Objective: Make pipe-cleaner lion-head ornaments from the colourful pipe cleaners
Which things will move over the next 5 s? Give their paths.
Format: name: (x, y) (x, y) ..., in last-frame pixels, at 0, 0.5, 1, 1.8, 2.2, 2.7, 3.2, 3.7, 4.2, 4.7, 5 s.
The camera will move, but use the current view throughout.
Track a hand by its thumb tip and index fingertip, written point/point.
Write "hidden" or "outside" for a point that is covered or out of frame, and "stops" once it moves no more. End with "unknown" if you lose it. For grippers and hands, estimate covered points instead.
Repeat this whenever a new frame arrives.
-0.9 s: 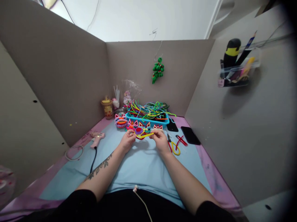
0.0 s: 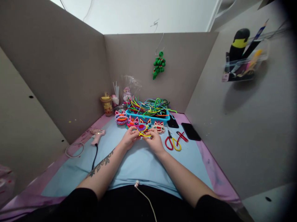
right hand: (144, 137)/(145, 136) (149, 133)/(147, 130) (146, 135)/(144, 135) (144, 136)/(145, 130) (146, 138)/(144, 138) (147, 133)/(146, 132) (147, 134)/(146, 134) (148, 133)/(148, 133) (147, 133)/(146, 133) (145, 134)/(145, 135) (145, 134)/(145, 136)

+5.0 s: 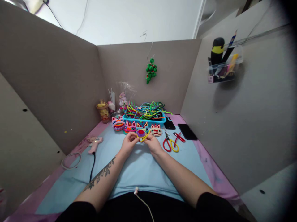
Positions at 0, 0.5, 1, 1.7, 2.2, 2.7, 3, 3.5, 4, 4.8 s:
unfinished red, purple and yellow pipe-cleaner ornament: (142, 134) (140, 134) (141, 134) (140, 136) (145, 133) (144, 144) (142, 144) (140, 140) (139, 141) (143, 140)
left hand: (139, 139)/(136, 137) (139, 138)/(135, 136) (135, 134)/(132, 135) (136, 136)/(132, 134) (138, 136)/(136, 135) (142, 146)/(145, 137) (143, 148)/(144, 136) (144, 146)/(141, 134) (144, 144)/(141, 136) (144, 146)/(144, 141)
right hand: (142, 139)/(143, 140) (143, 137)/(145, 137) (148, 135)/(149, 137) (142, 143)/(139, 135) (150, 133)/(149, 133) (147, 137)/(145, 138) (147, 137)/(144, 137) (145, 139)/(145, 138) (143, 141)/(143, 140) (145, 136)/(145, 138)

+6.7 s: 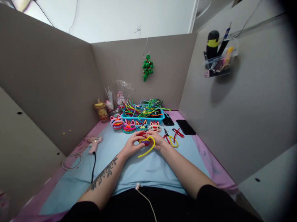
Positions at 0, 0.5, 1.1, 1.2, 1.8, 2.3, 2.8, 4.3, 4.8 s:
unfinished red, purple and yellow pipe-cleaner ornament: (144, 139) (144, 140) (142, 137) (143, 137) (142, 137) (142, 138) (142, 136) (140, 131) (138, 135)
left hand: (145, 145)/(146, 139) (145, 145)/(146, 141) (144, 141)/(143, 140) (144, 142)/(143, 140) (142, 140)/(141, 138) (140, 140)/(141, 140) (141, 141)/(142, 141) (139, 136)/(138, 130) (135, 133)/(136, 131)
right hand: (144, 135)/(147, 136) (144, 138)/(147, 137) (144, 135)/(144, 134) (143, 137)/(144, 134) (141, 136)/(143, 138) (141, 140)/(143, 142) (141, 139)/(141, 142) (143, 133)/(144, 134) (143, 134)/(144, 130)

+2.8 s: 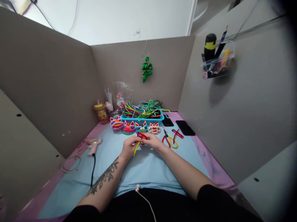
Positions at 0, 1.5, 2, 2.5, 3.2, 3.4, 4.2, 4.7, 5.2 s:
unfinished red, purple and yellow pipe-cleaner ornament: (142, 138) (140, 132) (138, 136) (139, 140) (142, 136) (143, 131) (139, 135) stops
left hand: (141, 142)/(142, 142) (139, 137)/(138, 131) (135, 134)/(135, 132) (137, 136)/(138, 136) (136, 135)/(134, 134) (139, 137)/(138, 137) (138, 140)/(139, 142) stops
right hand: (141, 141)/(141, 143) (143, 134)/(144, 135) (143, 135)/(144, 131) unknown

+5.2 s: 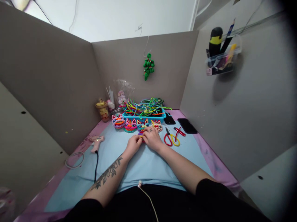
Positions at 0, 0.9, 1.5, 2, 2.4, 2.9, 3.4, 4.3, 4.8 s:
left hand: (141, 139)/(142, 141) (141, 136)/(142, 138) (142, 137)/(143, 137) (141, 135)/(135, 135) (137, 137)/(133, 139) (135, 131)/(130, 133) (135, 132)/(131, 133) (137, 133)/(133, 132) (139, 134)/(134, 133)
right hand: (144, 136)/(143, 136) (147, 134)/(146, 133) (146, 131)/(145, 133) (145, 133)/(145, 134) (144, 134)/(145, 136) (150, 131)/(147, 129) (149, 132)/(146, 131) (146, 133)/(146, 133) (143, 137)/(142, 136)

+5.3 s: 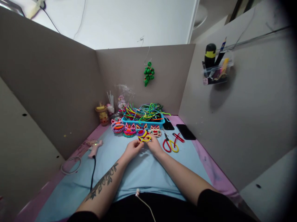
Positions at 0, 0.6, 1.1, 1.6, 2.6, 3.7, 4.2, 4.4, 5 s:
unfinished red, purple and yellow pipe-cleaner ornament: (142, 134) (145, 134) (139, 139) (138, 140) (138, 139) (137, 138) (138, 139) (138, 139) (141, 141)
left hand: (143, 144)/(142, 147) (141, 145)/(139, 152) (138, 138)/(136, 131) (137, 138)/(136, 134) (137, 138)/(136, 134) (135, 137)/(133, 133) (136, 137)/(135, 134) (136, 137)/(135, 134) (139, 139)/(139, 135)
right hand: (146, 139)/(145, 140) (149, 136)/(150, 138) (144, 141)/(144, 142) (142, 142)/(141, 142) (143, 141)/(140, 141) (140, 143)/(141, 139) (143, 137)/(143, 138) stops

